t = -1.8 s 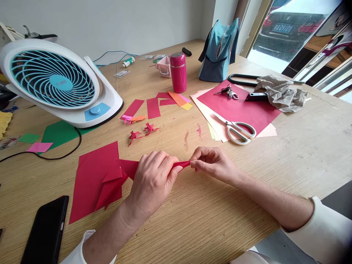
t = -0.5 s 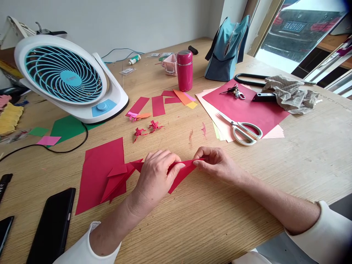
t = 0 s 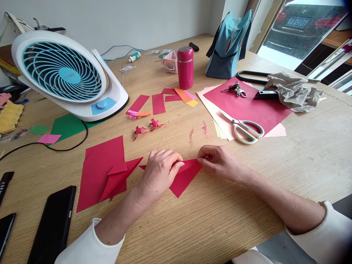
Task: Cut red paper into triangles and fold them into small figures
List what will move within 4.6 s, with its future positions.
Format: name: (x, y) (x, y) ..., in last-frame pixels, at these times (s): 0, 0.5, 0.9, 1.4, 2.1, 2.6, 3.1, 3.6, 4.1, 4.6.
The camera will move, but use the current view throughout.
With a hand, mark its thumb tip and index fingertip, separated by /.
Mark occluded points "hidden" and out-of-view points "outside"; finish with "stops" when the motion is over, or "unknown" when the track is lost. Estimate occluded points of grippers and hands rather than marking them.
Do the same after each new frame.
left hand: (180, 162)/(180, 166) (182, 162)/(183, 161) (185, 176)/(193, 168) (183, 183)/(191, 170) (194, 195)/(190, 170) (195, 204)/(188, 171) (186, 208)/(178, 174) (184, 206)/(177, 174) (184, 200)/(168, 167) (183, 196)/(177, 166)
right hand: (200, 161)/(202, 165) (203, 160)/(202, 162) (198, 162)/(199, 170) (201, 169)/(195, 168) (202, 174)/(194, 169) (212, 174)/(200, 165) (223, 171)/(213, 162) (195, 195)/(192, 166) (204, 185)/(203, 160) (204, 183)/(205, 159)

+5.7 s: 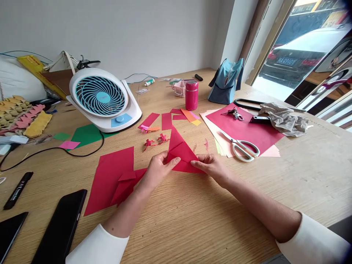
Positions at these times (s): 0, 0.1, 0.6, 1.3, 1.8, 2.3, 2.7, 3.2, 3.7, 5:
red folded paper triangle: (180, 155) (180, 158) (186, 169) (185, 169) (189, 187) (186, 182) (189, 175) (177, 161) (181, 169) (177, 172)
left hand: (180, 157)/(179, 154) (180, 158)/(181, 156) (181, 160)/(173, 168) (184, 164)/(183, 166) (191, 176)/(185, 181) (186, 169)/(189, 171) (185, 164)/(188, 166) (160, 145)/(177, 150) (183, 164)/(183, 160) (182, 163)/(180, 162)
right hand: (190, 163)/(187, 167) (189, 166)/(185, 171) (186, 174)/(186, 177) (184, 180)/(187, 182) (191, 163)/(191, 171) (200, 152)/(197, 145) (199, 164)/(193, 164) (193, 163)/(191, 165) (196, 163)/(190, 160) (187, 175)/(192, 180)

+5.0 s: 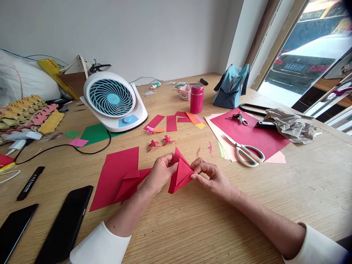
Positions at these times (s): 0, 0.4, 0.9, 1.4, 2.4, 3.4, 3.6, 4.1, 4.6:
red folded paper triangle: (181, 172) (184, 190) (180, 182) (181, 175) (180, 176) (181, 175) (185, 178) (193, 181) (195, 183)
left hand: (186, 164)/(184, 163) (188, 165)/(187, 162) (188, 167)/(185, 163) (185, 163)/(183, 167) (182, 157)/(186, 158) (181, 158)/(187, 159) (185, 162)/(191, 162) (189, 166)/(191, 167) (189, 172)/(190, 174)
right hand: (191, 176)/(195, 181) (194, 180)/(188, 178) (193, 184)/(193, 186) (190, 177)/(195, 180) (189, 179)/(195, 182) (189, 178)/(193, 175) (190, 175)/(192, 173) (197, 172)/(198, 176) (198, 174)/(197, 178)

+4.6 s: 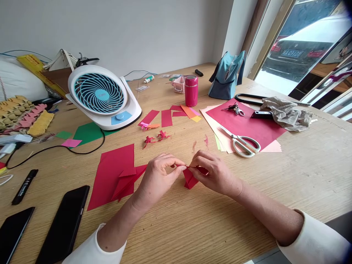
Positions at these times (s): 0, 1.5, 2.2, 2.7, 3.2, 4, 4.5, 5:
red folded paper triangle: (190, 177) (194, 169) (192, 168) (193, 171) (190, 171) (189, 171) (190, 171) hidden
right hand: (193, 168)/(193, 171) (194, 160)/(196, 165) (193, 161)/(195, 161) (193, 166)/(195, 171) (192, 166)/(195, 168) (192, 169)/(195, 171) (192, 167)/(195, 169) (188, 164)/(185, 152)

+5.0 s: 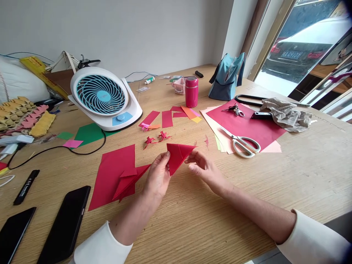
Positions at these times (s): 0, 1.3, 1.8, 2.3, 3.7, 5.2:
right hand: (189, 164)/(185, 153) (187, 165)/(192, 169) (187, 168)/(190, 168) (189, 162)/(191, 165) (190, 161)/(195, 166) (188, 174)/(195, 176)

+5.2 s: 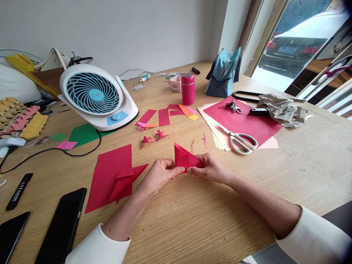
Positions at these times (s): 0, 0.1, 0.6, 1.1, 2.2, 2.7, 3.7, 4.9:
red folded paper triangle: (185, 159) (185, 159) (186, 160) (185, 162) (184, 169) (187, 158) (195, 168) (189, 153)
left hand: (187, 168)/(182, 173) (187, 168)/(182, 173) (186, 168)/(179, 176) (184, 165)/(178, 172) (182, 161)/(177, 162) (181, 158)/(181, 163) (185, 165)/(178, 174) (181, 160)/(176, 167)
right hand: (185, 173)/(192, 174) (186, 174)/(193, 174) (186, 175)/(196, 174) (184, 175)/(190, 174) (185, 178)/(192, 179) (185, 167)/(189, 169) (202, 141)/(204, 148) (190, 157)/(200, 163)

